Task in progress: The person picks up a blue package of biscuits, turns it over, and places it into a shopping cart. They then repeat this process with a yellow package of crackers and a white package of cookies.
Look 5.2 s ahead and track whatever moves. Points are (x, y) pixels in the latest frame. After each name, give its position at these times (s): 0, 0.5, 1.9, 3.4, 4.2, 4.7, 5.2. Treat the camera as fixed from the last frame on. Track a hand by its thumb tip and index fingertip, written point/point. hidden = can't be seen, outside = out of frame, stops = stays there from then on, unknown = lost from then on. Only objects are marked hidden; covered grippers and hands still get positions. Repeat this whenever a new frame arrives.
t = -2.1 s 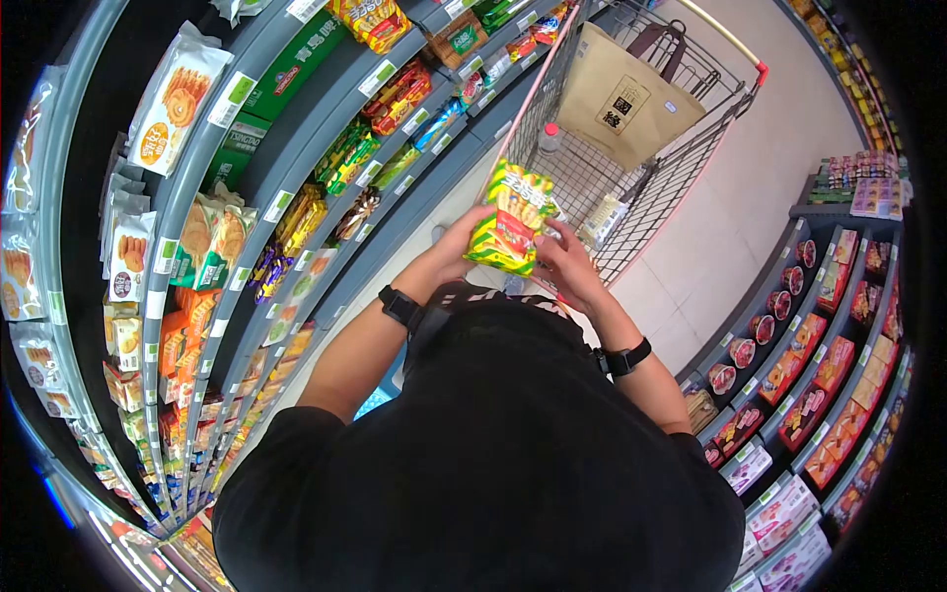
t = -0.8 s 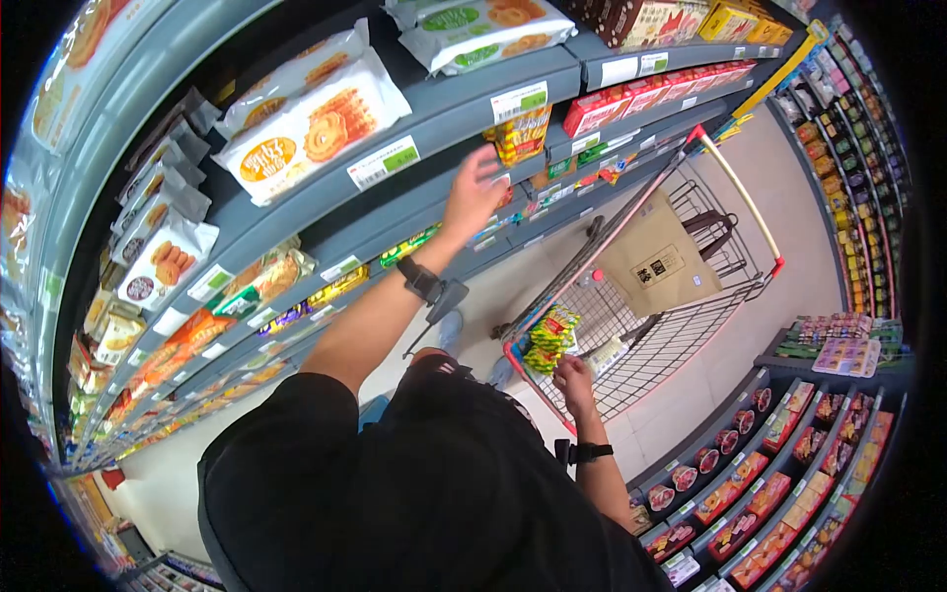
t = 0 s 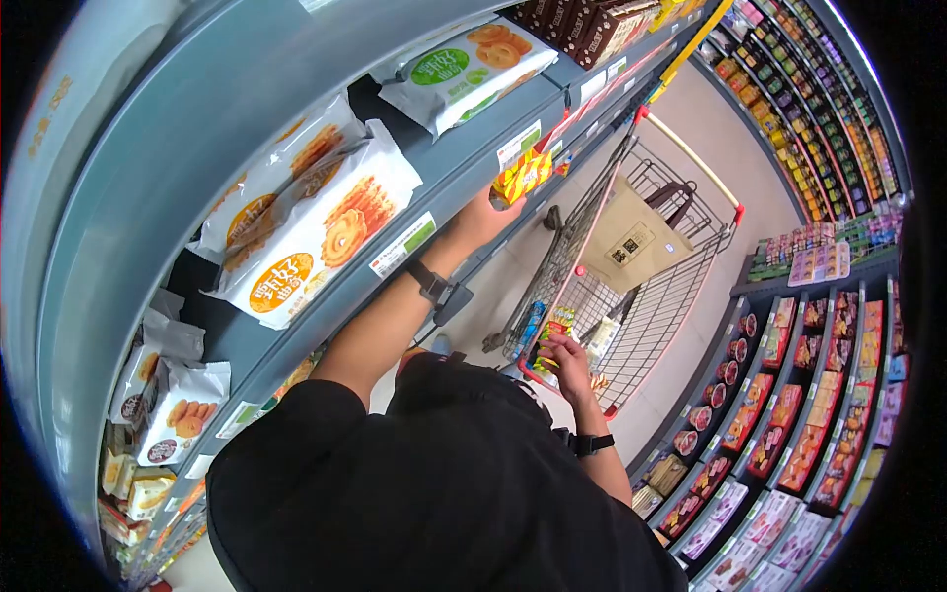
yellow and orange striped biscuit bag: (524, 175) (556, 252) (662, 347) (623, 331) (569, 353) (574, 361) (561, 366)
left hand: (525, 199)/(511, 162) (541, 263)/(538, 216) (655, 385)/(647, 348) (617, 336)/(617, 320) (580, 335)/(582, 353) (595, 349)/(586, 363) (520, 242)/(521, 236)
right hand: (555, 346)/(549, 338) (565, 340)/(569, 318) (678, 359)/(665, 345) (633, 343)/(632, 332) (588, 369)/(597, 357) (585, 371)/(576, 368) (598, 341)/(591, 339)

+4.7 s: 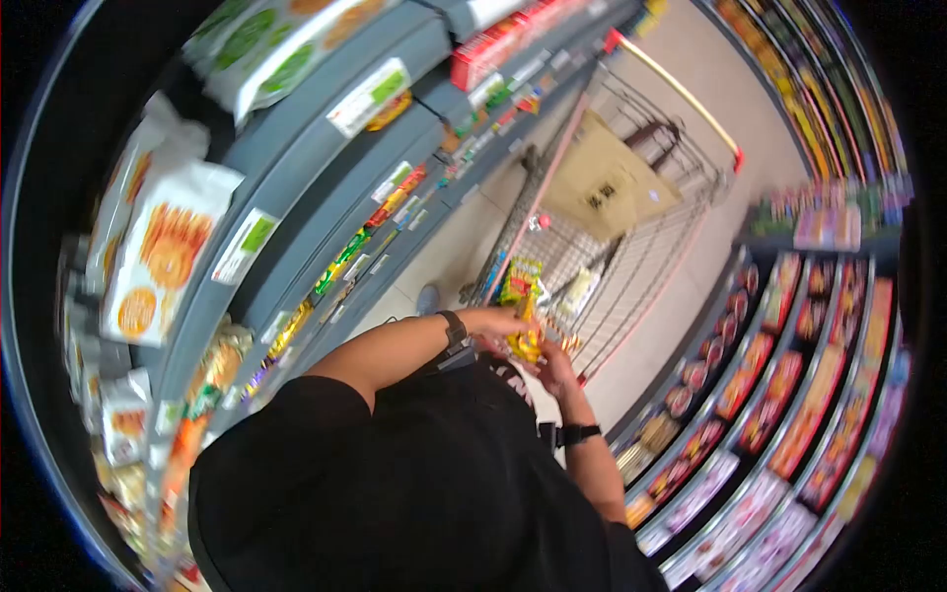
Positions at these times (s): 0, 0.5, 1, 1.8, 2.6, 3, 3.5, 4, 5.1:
yellow and orange striped biscuit bag: (389, 111) (389, 111) (396, 117) (410, 127) (523, 349) (599, 360) (604, 363) (539, 337) (514, 309)
left hand: (541, 325)/(535, 336) (429, 204)/(434, 196) (366, 117)/(347, 100) (378, 146)/(378, 126) (520, 319)/(528, 313) (612, 363)/(609, 329) (611, 378)/(600, 329) (542, 349)/(549, 338) (504, 307)/(505, 288)
right hand: (540, 342)/(530, 337) (556, 308)/(550, 304) (571, 311)/(566, 304) (520, 325)/(515, 314) (533, 383)/(536, 330) (631, 377)/(609, 357) (613, 394)/(606, 369) (584, 362)/(565, 334) (522, 320)/(507, 309)

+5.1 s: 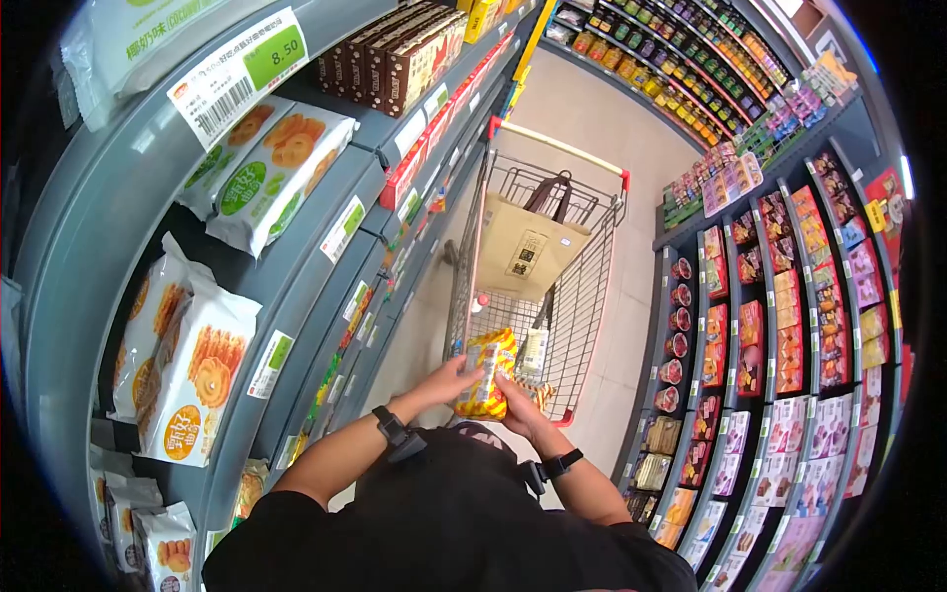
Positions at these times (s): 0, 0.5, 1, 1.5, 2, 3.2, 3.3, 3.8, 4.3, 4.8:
yellow and orange striped biscuit bag: (487, 373) (491, 376) (518, 396) (530, 374) stops
white cookie package with orange label: (201, 377) (201, 377) (201, 377) (201, 377) (201, 377) (308, 474) (331, 463) (456, 405) (564, 350) (558, 347)
left hand: (479, 372)/(474, 359) (496, 372)/(498, 366) (519, 392)/(511, 396) (387, 418)/(380, 404) (185, 523)/(137, 516) (259, 557)/(205, 552) (270, 546)/(212, 529) (396, 459)/(371, 403) (524, 368)/(517, 341) (584, 382)/(576, 333)
right hand: (498, 375)/(482, 374) (510, 381)/(513, 370) (533, 379)/(519, 384) (514, 349)/(511, 346) (313, 351)/(278, 305) (384, 507)/(370, 408) (416, 506)/(409, 382) (525, 407)/(509, 361) (619, 395)/(590, 344) (608, 375)/(613, 332)

